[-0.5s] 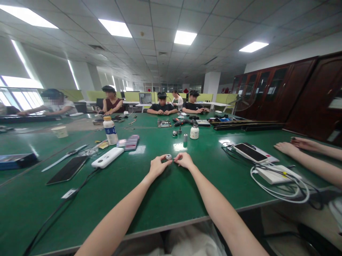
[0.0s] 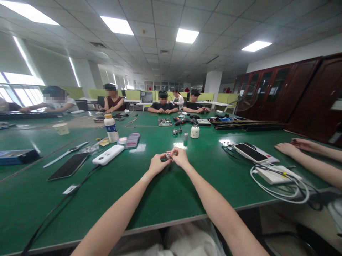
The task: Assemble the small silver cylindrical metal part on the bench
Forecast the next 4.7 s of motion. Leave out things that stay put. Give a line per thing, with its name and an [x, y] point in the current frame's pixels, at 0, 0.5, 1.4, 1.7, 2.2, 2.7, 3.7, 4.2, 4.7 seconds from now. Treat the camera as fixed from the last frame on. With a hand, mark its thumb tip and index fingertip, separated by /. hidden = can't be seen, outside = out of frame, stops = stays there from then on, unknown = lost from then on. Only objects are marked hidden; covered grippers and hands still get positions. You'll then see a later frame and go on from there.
left hand: [171, 160]/[171, 155] [171, 160]/[171, 155] [172, 161]/[170, 155] [170, 161]/[169, 155] [172, 161]/[170, 155] [172, 161]/[170, 156] [172, 161]/[170, 154] [171, 158]/[169, 151] [163, 153]/[162, 153]
right hand: [169, 153]/[171, 155] [168, 152]/[170, 150] [173, 152]/[174, 151] [168, 154]/[167, 155] [169, 152]/[170, 152] [168, 152]/[170, 150] [170, 153]/[170, 154] [174, 150]/[174, 149] [166, 164]/[168, 158]

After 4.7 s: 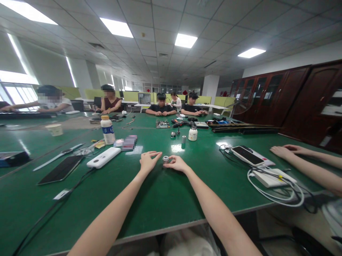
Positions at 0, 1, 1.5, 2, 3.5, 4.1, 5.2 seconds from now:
left hand: [161, 156]/[160, 156] [166, 157]/[166, 156] [167, 157]/[168, 152] [166, 157]/[166, 153] [165, 157]/[167, 154] [165, 158]/[167, 154] [157, 158]/[157, 154]

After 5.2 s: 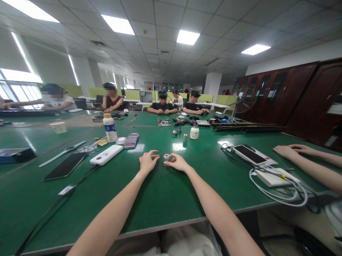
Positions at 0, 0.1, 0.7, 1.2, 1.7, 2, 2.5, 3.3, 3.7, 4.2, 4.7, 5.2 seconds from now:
left hand: [159, 156]/[159, 152] [161, 153]/[160, 149] [167, 154]/[165, 148] [165, 154]/[166, 149] [167, 155]/[165, 148] [162, 152]/[160, 147] [160, 152]/[158, 149] [168, 154]/[166, 151] [167, 154]/[165, 149] [162, 154]/[161, 150] [160, 156]/[160, 153] [168, 154]/[168, 152]

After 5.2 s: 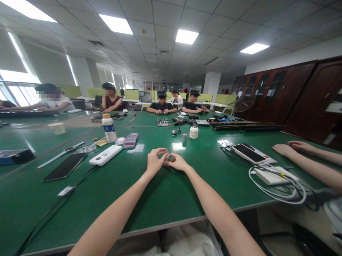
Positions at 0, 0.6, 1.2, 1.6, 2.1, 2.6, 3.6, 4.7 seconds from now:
left hand: [168, 154]/[167, 151] [167, 153]/[168, 152] [165, 150]/[167, 149] [165, 150]/[165, 150] [195, 204]/[192, 194] [197, 196]/[197, 194] [166, 156]/[169, 155] [159, 155]/[157, 152]

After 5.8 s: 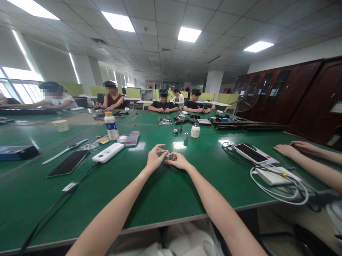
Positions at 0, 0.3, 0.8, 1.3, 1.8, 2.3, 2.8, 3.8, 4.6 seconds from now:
left hand: [168, 152]/[166, 146] [168, 152]/[166, 146] [164, 149]/[164, 146] [167, 151]/[165, 146] [169, 153]/[166, 146] [158, 152]/[156, 148] [158, 152]/[156, 149] [170, 159]/[167, 149] [171, 160]/[173, 156]
right hand: [165, 163]/[168, 158] [165, 163]/[168, 158] [165, 163]/[168, 158] [165, 163]/[168, 158] [165, 162]/[168, 158] [164, 163]/[168, 158] [164, 163]/[168, 158] [171, 159]/[166, 153] [168, 151]/[168, 152]

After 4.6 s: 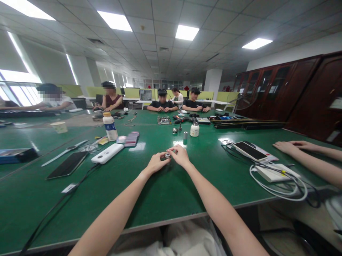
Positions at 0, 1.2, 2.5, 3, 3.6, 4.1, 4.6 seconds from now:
right hand: [168, 151]/[167, 151] [171, 149]/[169, 148] [167, 153]/[169, 147] [173, 151]/[174, 146] [174, 155]/[173, 150] [169, 152]/[167, 148] [170, 149]/[171, 146]

